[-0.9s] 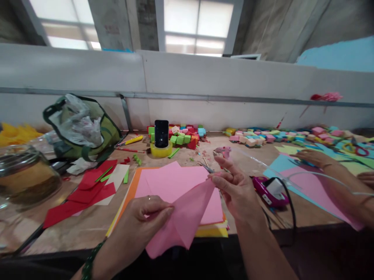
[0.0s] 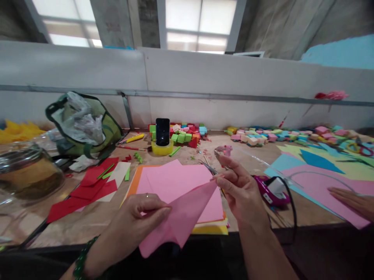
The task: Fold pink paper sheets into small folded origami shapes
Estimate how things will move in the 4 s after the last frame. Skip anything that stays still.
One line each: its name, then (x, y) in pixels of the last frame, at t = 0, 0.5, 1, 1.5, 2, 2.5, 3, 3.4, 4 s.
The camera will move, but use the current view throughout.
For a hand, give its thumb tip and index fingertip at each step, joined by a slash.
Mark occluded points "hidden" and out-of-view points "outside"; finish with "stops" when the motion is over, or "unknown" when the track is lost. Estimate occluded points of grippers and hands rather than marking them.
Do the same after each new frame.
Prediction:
creased pink paper sheet: (180, 218) (178, 219) (179, 219) (180, 219) (178, 220) (179, 226) (177, 223) (174, 226) (172, 230)
left hand: (169, 207)/(168, 222) (174, 203)/(170, 218) (174, 203)/(171, 213) (174, 207)/(173, 217) (168, 209)/(165, 223) (170, 211)/(168, 224) (168, 211)/(167, 223) (166, 211)/(163, 224) (169, 207)/(165, 219)
right hand: (217, 177)/(222, 157) (205, 181)/(207, 161) (204, 182)/(210, 164) (209, 181)/(217, 161) (213, 183)/(216, 163) (218, 177)/(223, 161) (210, 184)/(216, 166) (212, 183)/(216, 167) (192, 194)/(197, 172)

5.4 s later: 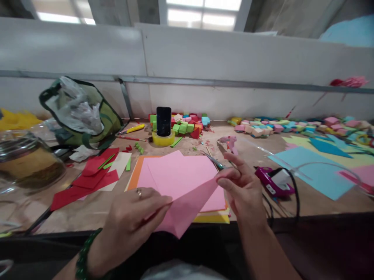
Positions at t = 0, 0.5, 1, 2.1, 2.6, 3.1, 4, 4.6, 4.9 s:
creased pink paper sheet: (182, 208) (171, 201) (176, 200) (171, 195) (172, 191) (170, 198) (171, 189) (169, 183) (170, 181)
right hand: (218, 178)/(227, 154) (241, 205)/(257, 184) (238, 212)/(254, 183) (205, 172)/(207, 164) (204, 178)/(205, 166) (204, 179)/(207, 163) (203, 178)/(209, 162) (203, 174)/(205, 166) (193, 185)/(199, 181)

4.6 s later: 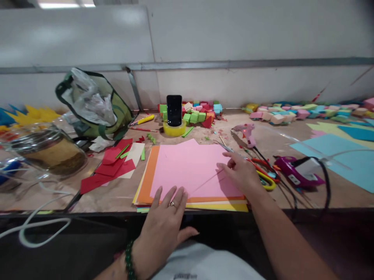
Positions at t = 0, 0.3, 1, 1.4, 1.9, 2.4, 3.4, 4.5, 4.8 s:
creased pink paper sheet: (184, 173) (185, 171) (181, 173) (182, 175) (182, 175) (183, 176) (181, 178) stops
left hand: (199, 228)/(189, 194) (199, 225)/(189, 192) (188, 225)/(185, 196) (170, 195)/(163, 175) (169, 189)/(161, 182) (176, 189)/(178, 187) (171, 190)/(162, 176) (175, 165)/(173, 161) (181, 154)/(183, 155)
right hand: (219, 164)/(221, 156) (208, 174)/(214, 171) (207, 164)/(209, 159) (202, 177)/(205, 168) (202, 178)/(195, 161) (200, 181)/(196, 167) (200, 184)/(194, 164) (200, 186)/(191, 163) (198, 172)/(192, 149)

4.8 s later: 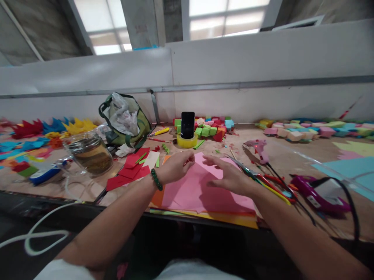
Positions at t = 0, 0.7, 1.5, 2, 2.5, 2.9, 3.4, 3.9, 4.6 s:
creased pink paper sheet: (190, 187) (204, 188) (203, 188) (203, 188) (204, 187) stops
left hand: (192, 164)/(193, 165) (182, 205)/(199, 199) (190, 189)/(179, 194) stops
right hand: (206, 181)/(202, 159) (224, 210)/(207, 199) (218, 192)/(220, 177) (219, 191)/(222, 175) (220, 191)/(223, 174) (221, 190)/(223, 173) (221, 190)/(224, 173) (221, 191)/(224, 175) (224, 191)/(227, 176)

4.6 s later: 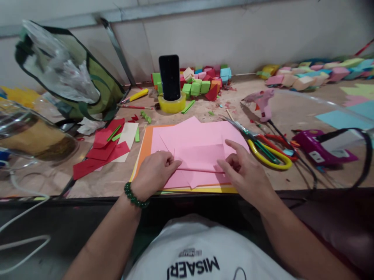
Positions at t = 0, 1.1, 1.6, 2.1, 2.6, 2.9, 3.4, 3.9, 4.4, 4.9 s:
creased pink paper sheet: (199, 159) (201, 162) (200, 161) (199, 158) (197, 157) (200, 157) (200, 157) (203, 157) (204, 160) (204, 171)
green utility knife: (260, 148) (260, 148) (260, 148) (260, 148) (260, 148) (260, 148) (260, 148) (260, 148) (256, 140) (261, 163)
left hand: (181, 160)/(170, 170) (180, 162)/(171, 167) (185, 178)/(194, 171) (167, 180)/(178, 173) (169, 183)/(180, 170) (168, 184)/(179, 171) (167, 184)/(179, 172) (169, 184)/(179, 174) (205, 171)/(201, 145) (200, 158)/(196, 160)
right hand: (222, 161)/(224, 141) (223, 169)/(226, 145) (214, 179)/(203, 179) (223, 179)/(209, 180) (225, 179)/(214, 183) (232, 177)/(218, 182) (243, 182)/(224, 184) (255, 182)/(236, 183) (265, 145)/(265, 147) (279, 173)/(267, 166)

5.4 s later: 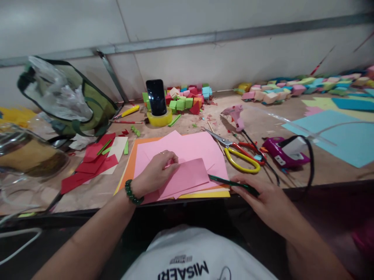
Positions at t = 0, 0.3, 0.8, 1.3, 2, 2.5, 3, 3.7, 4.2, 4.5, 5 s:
green utility knife: (234, 184) (235, 189) (230, 189) (226, 191) (224, 188) (218, 190) (212, 192) (210, 192) (205, 194) (199, 196) (188, 197)
left hand: (179, 164)/(179, 165) (191, 178)/(199, 161) unknown
right hand: (236, 186)/(230, 181) (240, 191)/(233, 186) (242, 190)/(233, 187) (237, 192)/(229, 188) (234, 191)/(225, 185) (232, 193)/(225, 189) (226, 194)/(219, 190) (222, 193)/(214, 191) (217, 195)/(210, 193) (210, 196)/(203, 194) (201, 197)/(193, 195)

